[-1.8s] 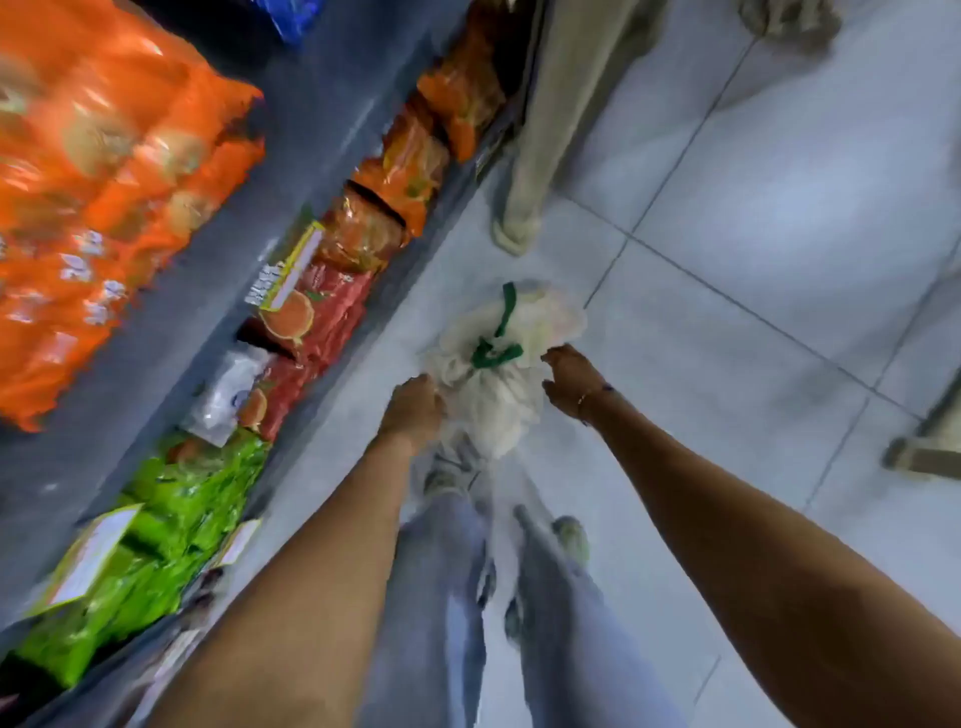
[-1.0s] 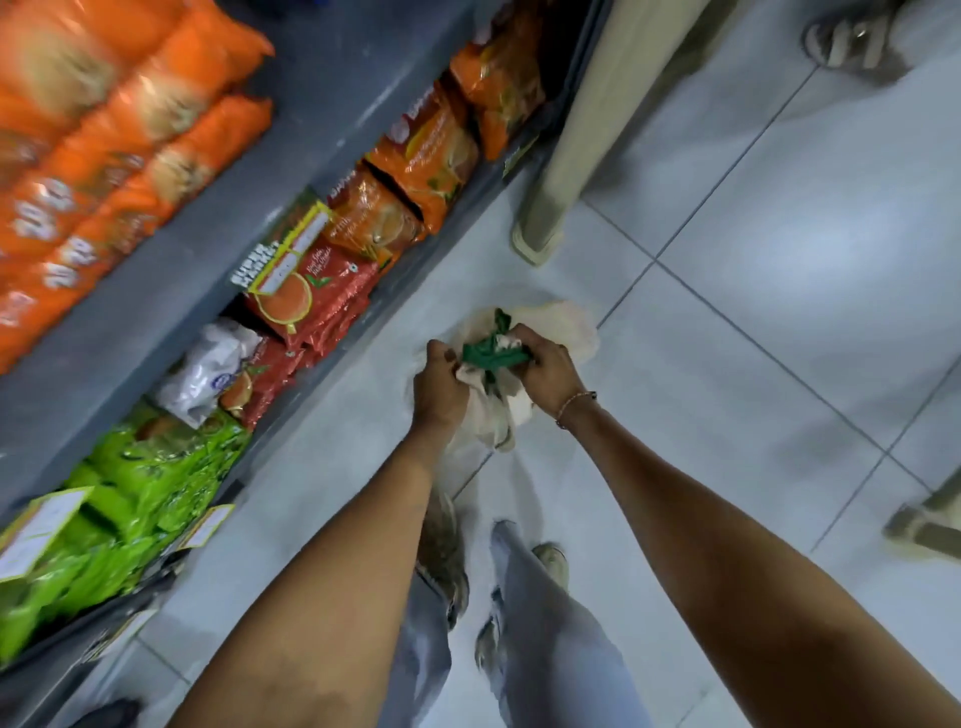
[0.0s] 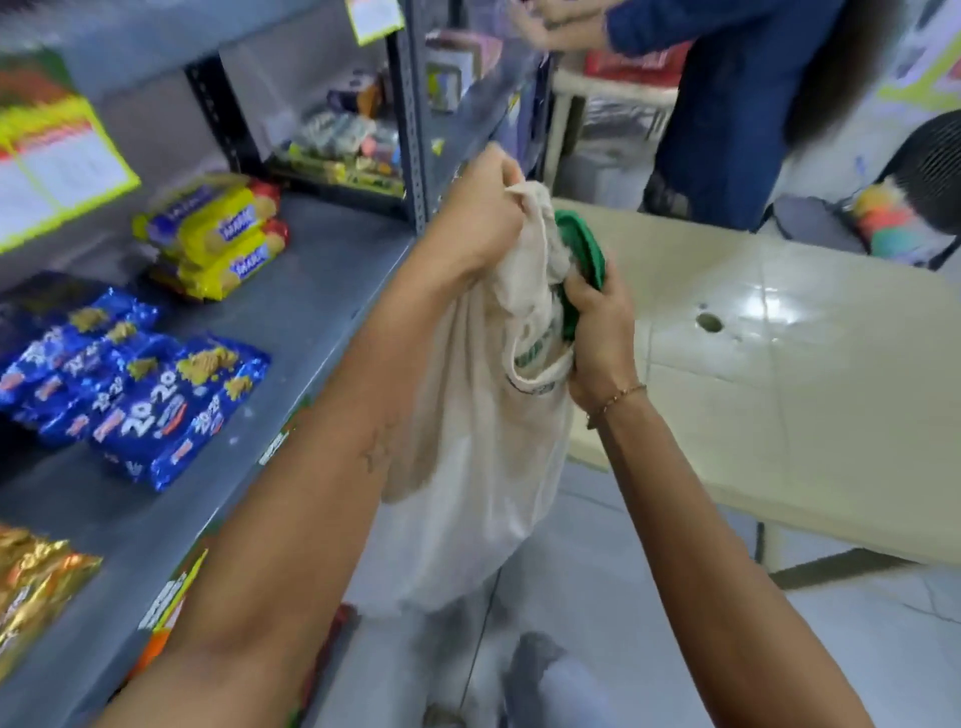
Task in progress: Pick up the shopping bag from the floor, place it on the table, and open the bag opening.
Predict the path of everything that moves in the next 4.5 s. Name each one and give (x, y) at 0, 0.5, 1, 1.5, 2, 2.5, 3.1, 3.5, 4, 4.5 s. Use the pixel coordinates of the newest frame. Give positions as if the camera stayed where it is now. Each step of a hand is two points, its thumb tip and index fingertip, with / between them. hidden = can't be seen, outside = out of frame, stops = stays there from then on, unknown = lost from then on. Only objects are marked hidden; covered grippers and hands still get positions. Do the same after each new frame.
white cloth bag with green drawstring: (480, 413) (596, 213) (608, 209) (603, 303) (606, 295) stops
left hand: (509, 204)/(519, 196) (598, 30)/(609, 16) (610, 120)/(613, 115) (542, 334)/(555, 343) (613, 325)/(602, 308) (603, 291)/(600, 282) (642, 326)/(637, 305) (623, 313)/(625, 311) (577, 313)/(580, 313) (628, 296)/(626, 295)
right hand: (560, 275)/(556, 248) (663, 71)/(667, 59) (667, 132)/(670, 136) (604, 326)/(611, 333) (634, 302)/(656, 287) (624, 311)/(626, 310) (645, 310)/(648, 309) (638, 318)/(643, 316) (674, 311)/(672, 313) (670, 303)/(671, 306)

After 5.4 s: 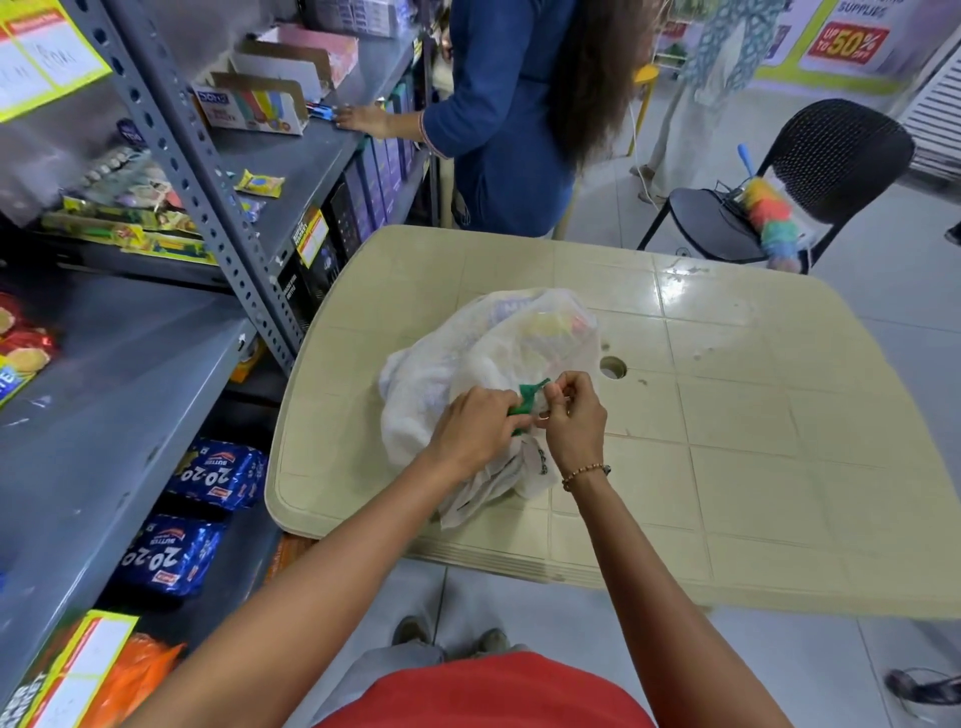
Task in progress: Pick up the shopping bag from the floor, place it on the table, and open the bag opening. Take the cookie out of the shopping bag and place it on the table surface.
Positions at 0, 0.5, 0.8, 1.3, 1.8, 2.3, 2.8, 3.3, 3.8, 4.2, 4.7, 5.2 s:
white cloth bag with green drawstring: (488, 383) (492, 392) (488, 386) (488, 384) (499, 390) (503, 399) (498, 405) (490, 408) (477, 389) (481, 382) (490, 377) (476, 375)
blue 20-20 cookie pack: hidden hidden hidden hidden hidden hidden hidden hidden (479, 375) (479, 375) (479, 375) (449, 374)
left hand: (534, 416)/(509, 422) (440, 376)/(413, 372) (504, 445)/(488, 442) (494, 407)/(494, 409) (377, 371)/(363, 370) (413, 378)/(403, 362) (453, 512)/(462, 478) (391, 460)/(405, 438) (514, 424)/(490, 368) (446, 354)/(433, 306) (416, 349)/(432, 322) (438, 404)/(412, 362)
right hand: (552, 386)/(553, 393) (559, 384)/(566, 391) (548, 382)/(543, 385) (501, 423)/(515, 413) (661, 406)/(650, 401) (620, 439)/(647, 422) (526, 515)/(514, 456) (466, 486)/(481, 503) (548, 351)/(554, 361) (528, 373)/(521, 348) (536, 332)/(549, 328) (462, 388)/(498, 405)

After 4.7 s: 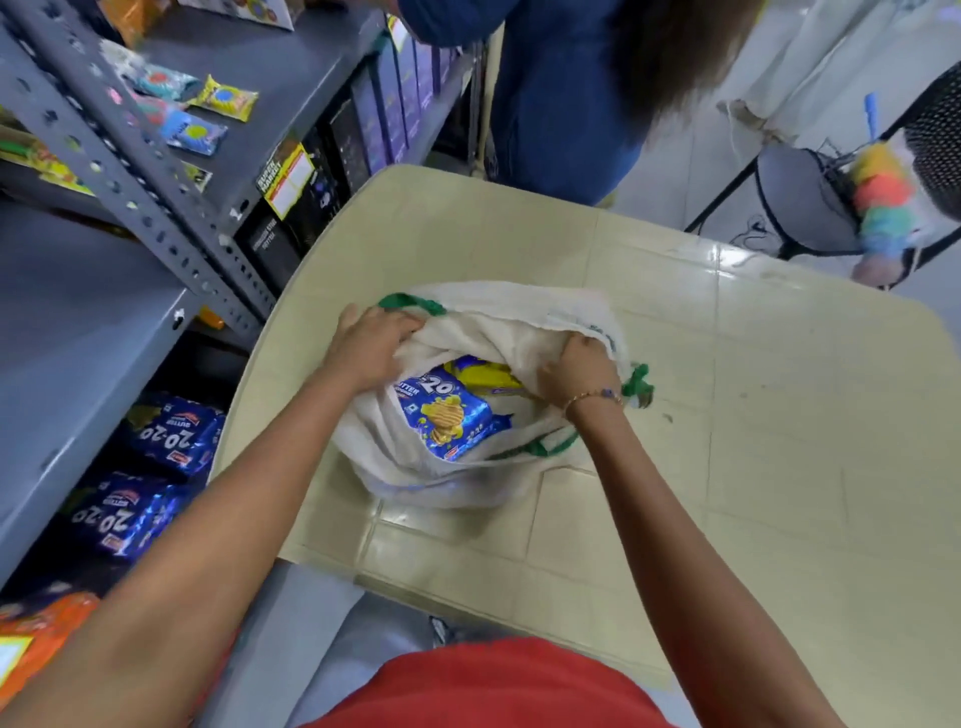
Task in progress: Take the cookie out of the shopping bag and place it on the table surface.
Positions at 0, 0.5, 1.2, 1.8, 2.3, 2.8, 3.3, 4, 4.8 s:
blue 20-20 cookie pack: (447, 413) (415, 416) (408, 418) (559, 490) (657, 555) (645, 556) stops
blue 20-20 cookie pack: hidden hidden (448, 459) (448, 459) (448, 459) (458, 454) (447, 449) (479, 437) (680, 453)
left hand: (394, 351)/(420, 317) (408, 429)/(388, 367) (392, 368)/(383, 363) (517, 460)/(490, 419) (621, 555)/(593, 505) (495, 449)/(487, 429) (411, 452)/(373, 443) (432, 419)/(424, 433) (651, 459)/(648, 447)
right hand: (546, 354)/(565, 346) (440, 414)/(485, 431) (401, 415)/(431, 433) (620, 492)/(607, 502) (710, 561)/(702, 591) (597, 469)/(584, 456) (490, 454)/(511, 454) (531, 414)/(553, 417) (728, 469)/(726, 475)

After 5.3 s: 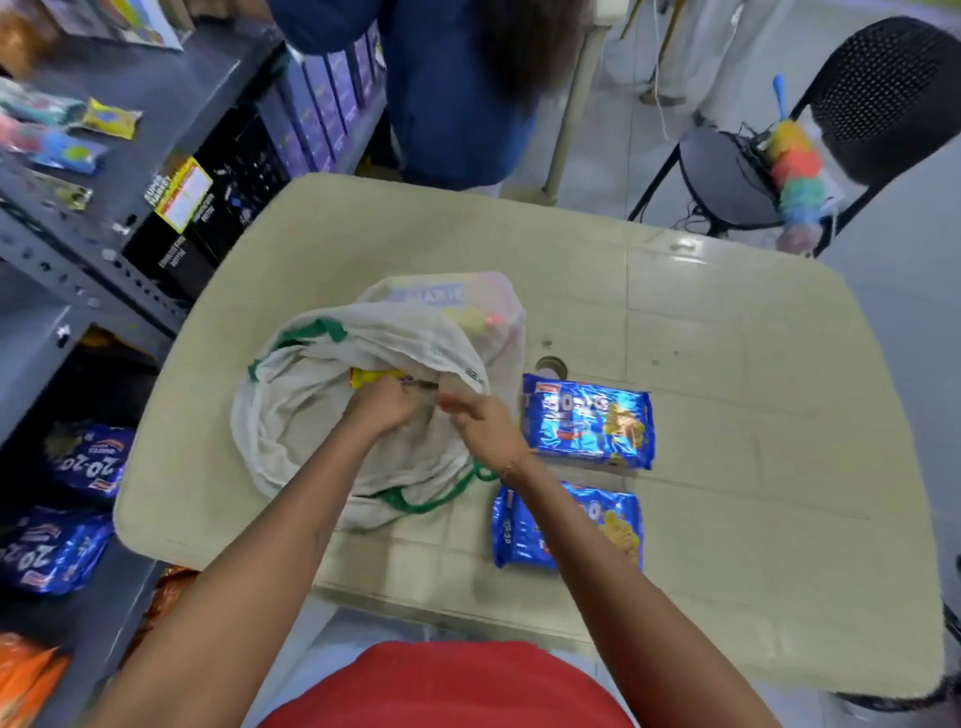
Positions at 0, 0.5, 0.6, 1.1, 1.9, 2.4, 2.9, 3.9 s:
white cloth bag with green drawstring: (375, 398) (392, 377) (398, 369) (425, 334) (424, 362) (407, 376) stops
yellow Marie biscuit pack: hidden hidden hidden (449, 270) (451, 316) (442, 324) (458, 343) (761, 562)
yellow Marie biscuit pack: (375, 378) (427, 362) (416, 359) stops
left hand: (414, 399)/(410, 420) (418, 372)/(421, 336) (415, 390)/(404, 332) (412, 266)/(400, 238) (413, 266)/(413, 275) (398, 291)/(370, 309) (399, 297)/(382, 313) (740, 587)/(677, 538)
right hand: (457, 421)/(436, 409) (447, 370)/(476, 348) (460, 351)/(482, 341) (488, 273)/(502, 269) (502, 300)/(491, 305) (494, 299)/(499, 325) (502, 311)/(521, 345) (824, 588)/(817, 587)

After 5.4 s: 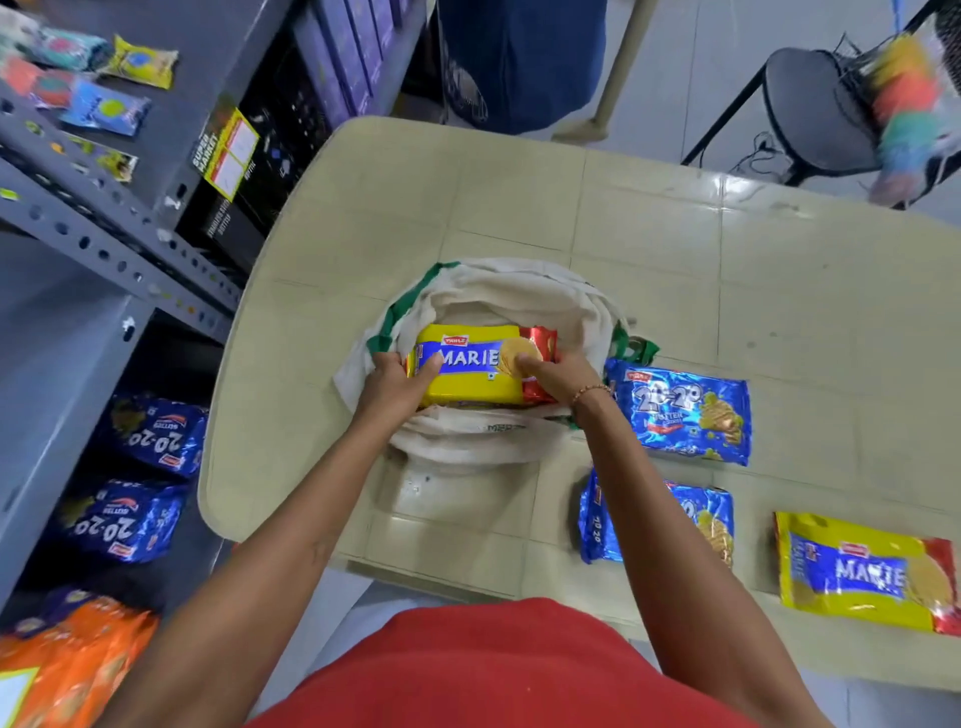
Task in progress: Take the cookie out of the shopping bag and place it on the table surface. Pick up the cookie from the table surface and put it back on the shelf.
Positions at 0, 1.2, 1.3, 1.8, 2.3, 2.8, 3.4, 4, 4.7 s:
white cloth bag with green drawstring: (480, 363) (480, 363) (480, 363) (480, 363) (480, 363) (480, 363) (476, 370) (396, 337) (396, 327)
blue 20-20 cookie pack: (656, 522) (656, 522) (656, 522) (656, 522) (654, 520) (701, 433) (691, 401) (689, 403) (699, 404)
blue 20-20 cookie pack: (679, 413) (679, 413) (679, 413) (679, 413) (679, 413) (679, 413) (679, 413) (679, 413) (687, 447)
yellow Marie biscuit pack: (483, 365) (901, 451) (895, 451) (879, 454) stops
left hand: (442, 355)/(408, 366) (875, 458)/(813, 433) (871, 456)/(812, 430) (810, 446)/(771, 425) (637, 514)/(622, 508) (673, 437)/(629, 423) (603, 385)/(588, 377) (519, 355)/(511, 347) (677, 392)/(657, 393)
right hand: (516, 357)/(533, 356) outside/(956, 471) outside/(945, 471) outside (697, 535)/(718, 527) (748, 451)/(752, 452) (736, 411)/(745, 414) (732, 409)/(747, 409) (751, 386)/(721, 412)

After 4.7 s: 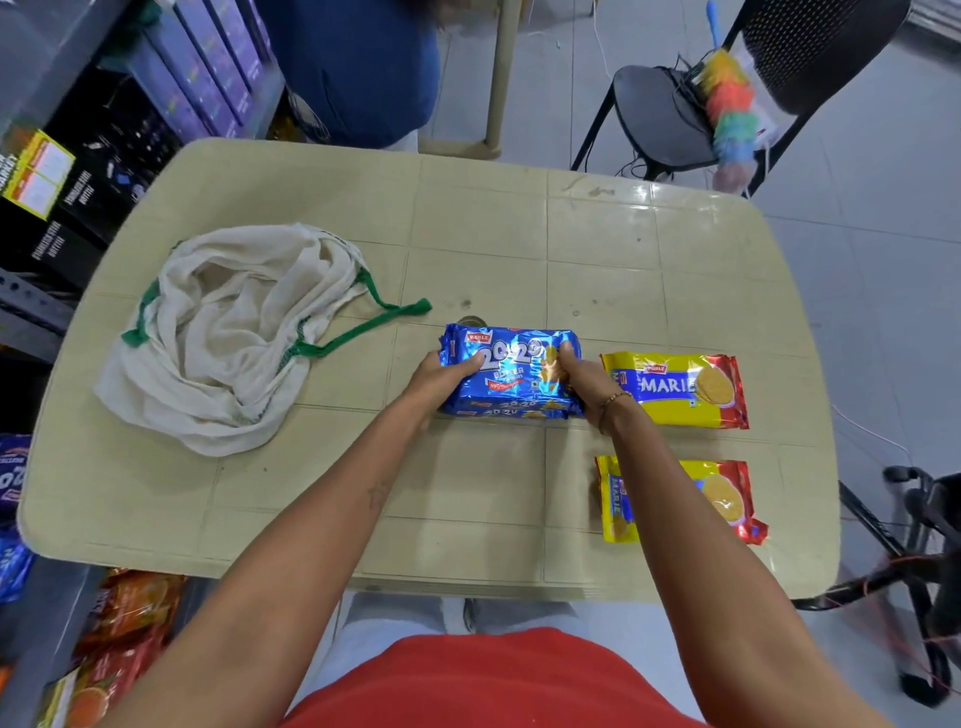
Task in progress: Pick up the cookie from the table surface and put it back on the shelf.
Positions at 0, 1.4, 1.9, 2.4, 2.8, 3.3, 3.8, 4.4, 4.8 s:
blue 20-20 cookie pack: (510, 365) outside outside outside outside outside hidden hidden hidden
blue 20-20 cookie pack: (510, 407) outside outside outside outside outside hidden hidden hidden
yellow Marie biscuit pack: (679, 501) (679, 501) (679, 501) (679, 501) (679, 501) (679, 501) (679, 501) (676, 504) (723, 382)
left hand: (485, 355)/(474, 359) outside outside outside outside outside (416, 432)/(424, 423) (651, 494)/(629, 497) (698, 374)/(649, 363)
right hand: (555, 343)/(544, 374) outside outside outside outside outside (563, 429)/(551, 442) (719, 481)/(727, 494) (768, 364)/(788, 401)

